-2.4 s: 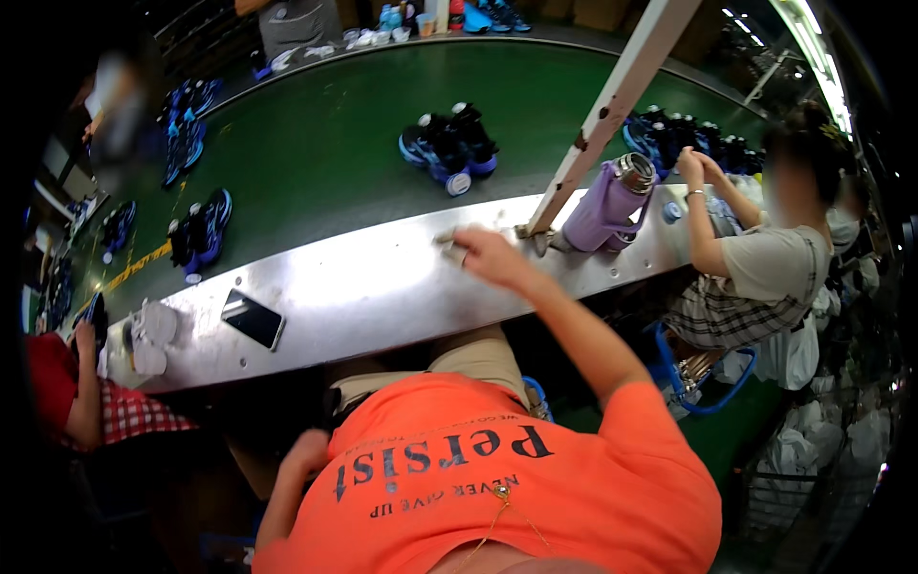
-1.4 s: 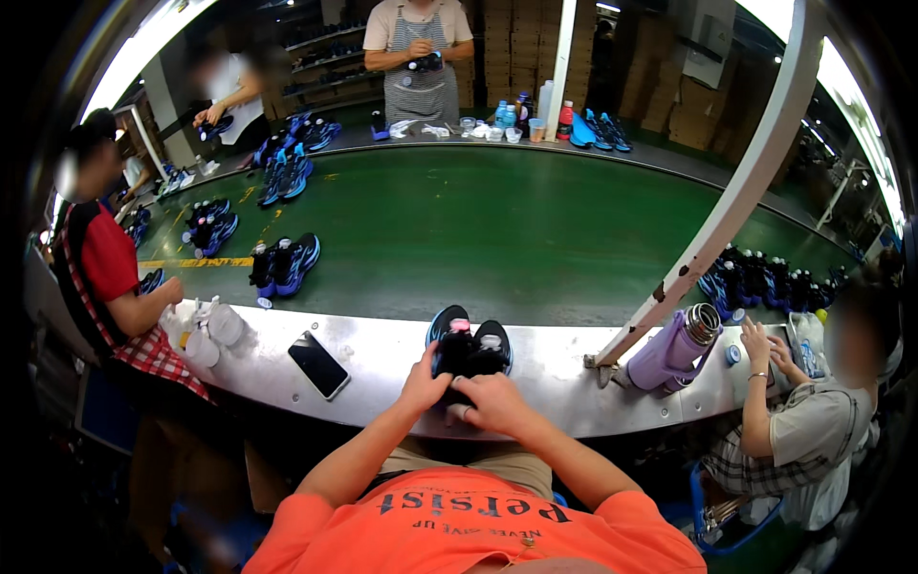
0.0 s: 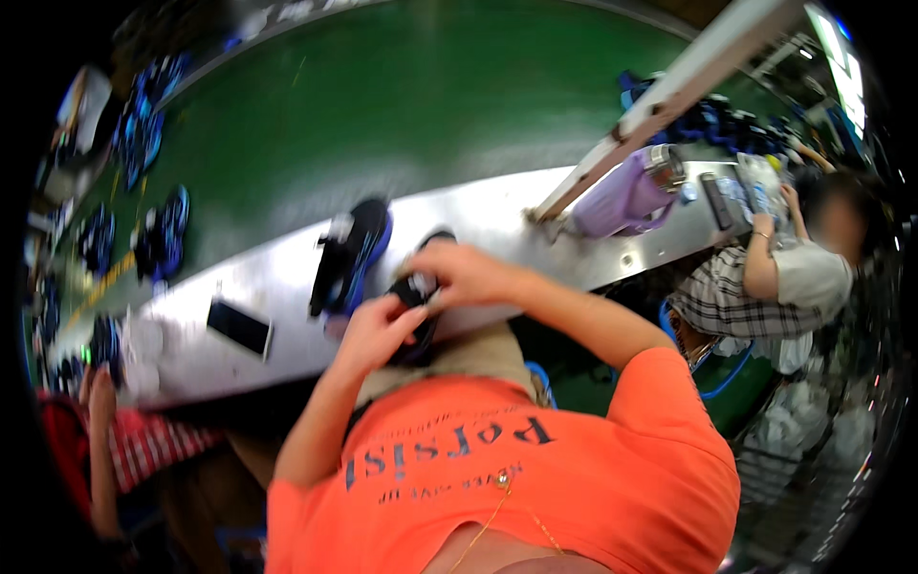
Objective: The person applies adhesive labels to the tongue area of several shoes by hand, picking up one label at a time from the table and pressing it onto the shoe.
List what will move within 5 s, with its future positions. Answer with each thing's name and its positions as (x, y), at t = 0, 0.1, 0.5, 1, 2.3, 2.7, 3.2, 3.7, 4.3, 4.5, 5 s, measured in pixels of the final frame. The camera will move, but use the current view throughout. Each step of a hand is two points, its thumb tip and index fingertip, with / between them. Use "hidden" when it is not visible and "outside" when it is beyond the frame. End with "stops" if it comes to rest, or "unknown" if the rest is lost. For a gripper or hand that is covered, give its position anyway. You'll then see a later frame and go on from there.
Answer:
black and blue sneaker with round tag: (351, 258) (351, 258) (351, 258) (351, 258) (351, 258) (351, 258) (351, 258) (351, 258) (357, 251) (379, 276) (388, 283)
black and blue sneaker: (420, 294) (415, 291) (416, 288) (419, 294) (417, 290) (417, 290) (420, 288) (416, 287) (456, 128) (448, 119) (448, 119)
left hand: (416, 311)/(410, 324) (417, 309)/(417, 319) (424, 313)/(430, 321) (403, 339)/(425, 334) (428, 320)/(440, 326) (428, 323)/(438, 327) (429, 319)/(444, 325) (427, 327)/(447, 336) (330, 258)/(328, 247) (353, 276)/(352, 269) (367, 272)/(369, 268)
right hand: (427, 308)/(402, 277) (430, 291)/(401, 269) (427, 288)/(431, 271) (430, 299)/(419, 292) (430, 303)/(416, 282) (432, 306)/(416, 287) (430, 304)/(416, 280) (438, 305)/(428, 266) (484, 118)/(483, 97) (435, 241)/(376, 221) (411, 276)/(389, 248)

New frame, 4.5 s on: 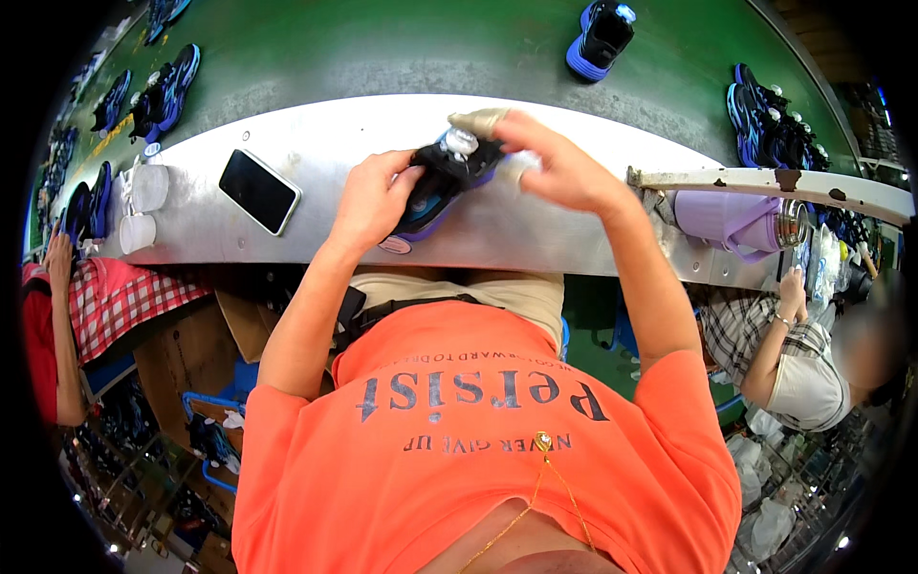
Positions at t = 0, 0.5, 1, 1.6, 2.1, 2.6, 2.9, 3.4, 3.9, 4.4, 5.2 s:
black and blue sneaker with round tag: (445, 179) (454, 193) (476, 188) (476, 191) (481, 197) (479, 194) (475, 193) (484, 201) (493, 228) (490, 236) (465, 62)
left hand: (414, 171)/(414, 161) (432, 172)/(435, 165) (437, 195)/(429, 217) (447, 223)/(440, 229) (447, 227)/(446, 226) (443, 224)/(443, 225) (442, 222)/(444, 219) (451, 232)/(454, 226) (456, 253)/(455, 258) (501, 268)/(509, 234) (485, 107)/(483, 82)
right hand: (530, 168)/(470, 120) (487, 197)/(472, 157) (475, 218)/(464, 181) (461, 218)/(458, 187) (461, 220)/(460, 189) (457, 224)/(461, 198) (457, 228)/(450, 200) (458, 233)/(453, 204) (536, 160)/(543, 135) (495, 159)/(489, 137) (562, 173)/(557, 156)

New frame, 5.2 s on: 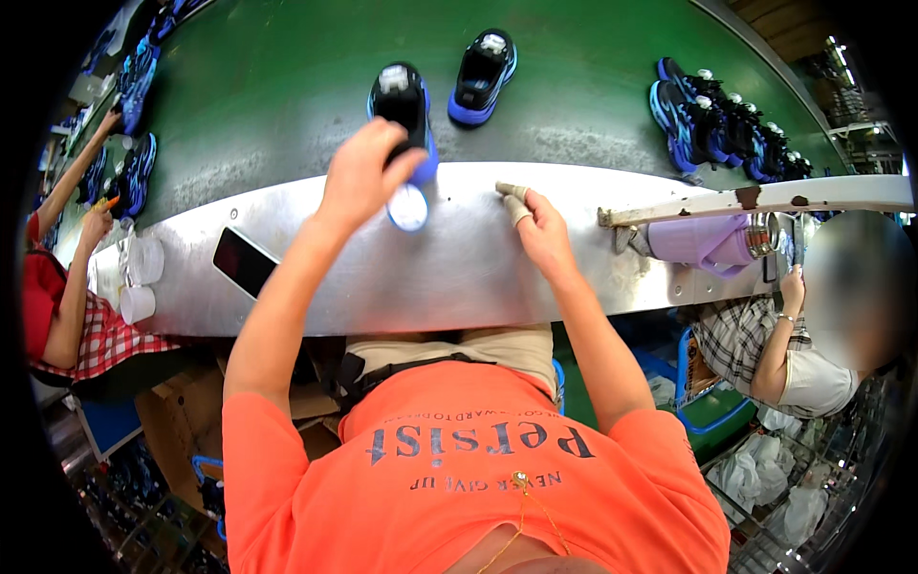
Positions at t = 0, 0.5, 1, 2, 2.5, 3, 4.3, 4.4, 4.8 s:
black and blue sneaker with round tag: (402, 118) (413, 60) stops
black and blue sneaker with round tag: (677, 126) (677, 126) (677, 126) (650, 80) (412, 185) (390, 205) stops
black and blue sneaker: (700, 103) (700, 103) (700, 103) (687, 78) (507, 228) (513, 242) (520, 247) (520, 247) (527, 239)
right hand: (509, 203)/(502, 187) (509, 214)/(500, 201) (547, 232)/(540, 212) (564, 276)/(564, 249) (589, 262)/(585, 235) (522, 260)/(500, 199) (526, 264)/(517, 231) (526, 265)/(517, 232) (520, 273)/(509, 234)

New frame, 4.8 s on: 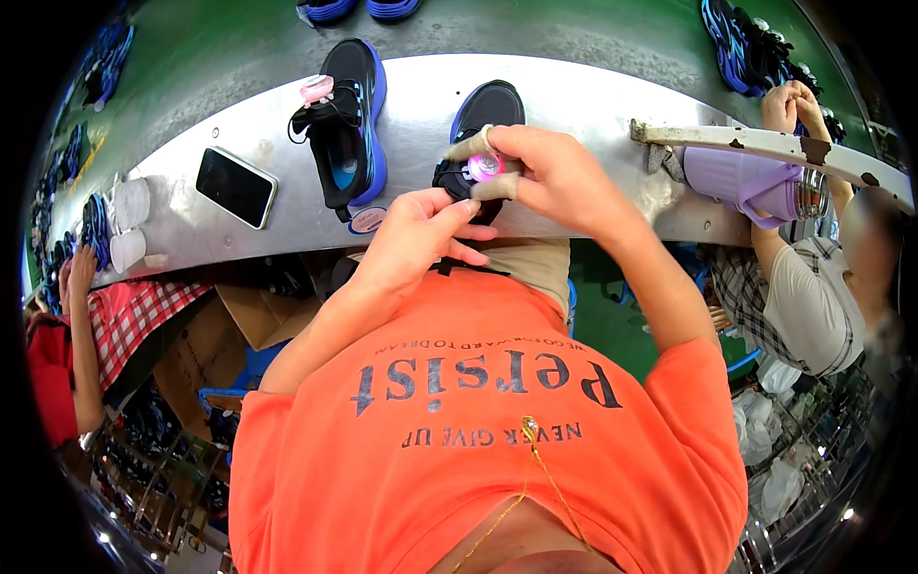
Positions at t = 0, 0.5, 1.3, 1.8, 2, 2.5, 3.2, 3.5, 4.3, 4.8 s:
black and blue sneaker with round tag: (344, 125) (344, 125) (344, 125) (411, 149) (418, 157) (442, 149) (442, 158) (439, 156) (441, 148) (438, 147)
black and blue sneaker: (480, 155) (483, 149) (480, 170) (542, 2) stops
left hand: (478, 200)/(485, 211) (479, 196)/(484, 213) (344, 207)/(355, 188) (370, 158)/(375, 137) (386, 157)/(395, 136) (426, 180)/(420, 187) (438, 197)/(450, 206) (442, 199)/(456, 199) (441, 200)/(459, 203) (434, 195)/(456, 203)
right hand: (479, 192)/(468, 149) (481, 186)/(483, 151) (490, 216)/(513, 135) (473, 144)/(441, 78) (448, 165)/(406, 94) (465, 174)/(420, 135) (458, 181)/(447, 149) (453, 177)/(435, 139) (453, 181)/(442, 146) (452, 182)/(430, 146)

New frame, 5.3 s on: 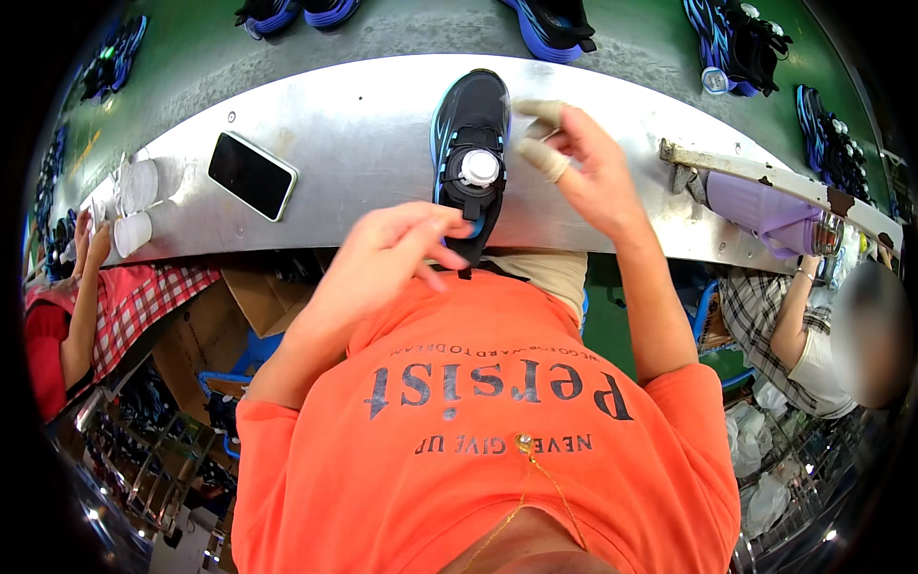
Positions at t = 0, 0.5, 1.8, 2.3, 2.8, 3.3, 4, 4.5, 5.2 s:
black and blue sneaker with round tag: (472, 161) (474, 165) (469, 169) (467, 172) (465, 177) outside outside stops
black and blue sneaker: (551, 27) (551, 27) (551, 27) (551, 27) (551, 27) outside (487, 129) (489, 129) outside
black and blue sneaker with round tag: (713, 37) (713, 37) (713, 37) (713, 37) (713, 37) (713, 37) (713, 37) (713, 37) (680, 7)
black and blue sneaker: (753, 49) (753, 49) (753, 49) (753, 49) (753, 49) (753, 49) (753, 49) (753, 49) (740, 24)
left hand: (444, 207)/(463, 213) (498, 177)/(472, 157) (465, 184)/(486, 155) (476, 197)/(488, 158) (446, 206)/(483, 153) outside (451, 167)/(472, 186) (510, 230)/(510, 194) (472, 8)/outside
right hand: (506, 170)/(502, 120) (464, 192)/(464, 133) (501, 164)/(485, 118) (495, 168)/(479, 124) (496, 173)/(476, 133) (496, 46)/(507, 22) (552, 148)/(535, 140) (522, 142)/(497, 118) (673, 43)/(700, 28)

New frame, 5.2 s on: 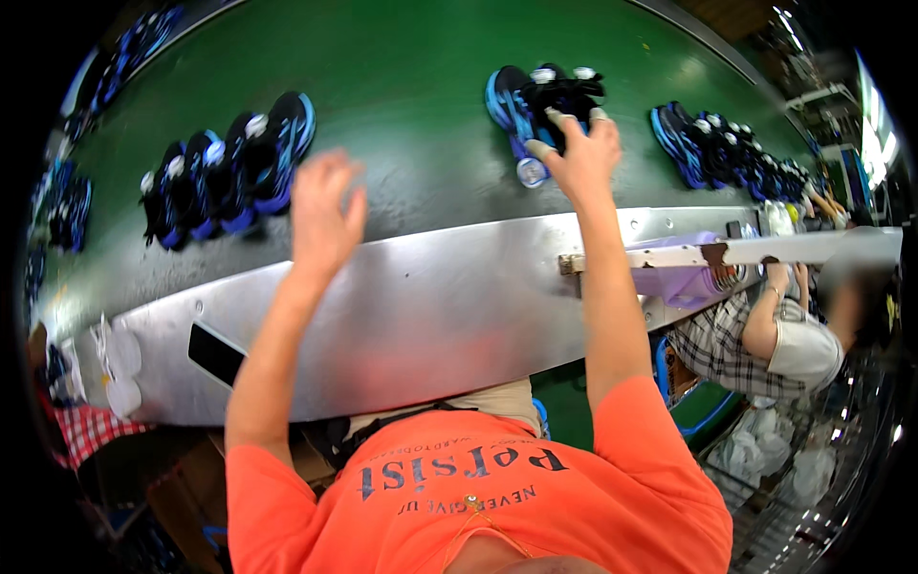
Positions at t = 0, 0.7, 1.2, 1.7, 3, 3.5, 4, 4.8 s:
black and blue sneaker with round tag: (518, 115) (365, 293) (354, 289) stops
black and blue sneaker: (565, 106) (453, 334) (440, 340) (440, 346) (448, 343) (454, 339) stops
left hand: (348, 190)/(352, 168) (321, 325)/(328, 302) (397, 342)/(399, 317) (409, 317)/(410, 303) (449, 357)/(459, 349) (455, 359)/(465, 350) (453, 359)/(469, 354) (454, 357)/(472, 361)
right hand: (529, 149)/(550, 121) (381, 417)/(369, 395) (474, 342)/(423, 303) (453, 352)/(433, 327) (456, 354)/(447, 323) (459, 352)/(444, 320) (457, 348)/(443, 317) (453, 340)/(445, 314)

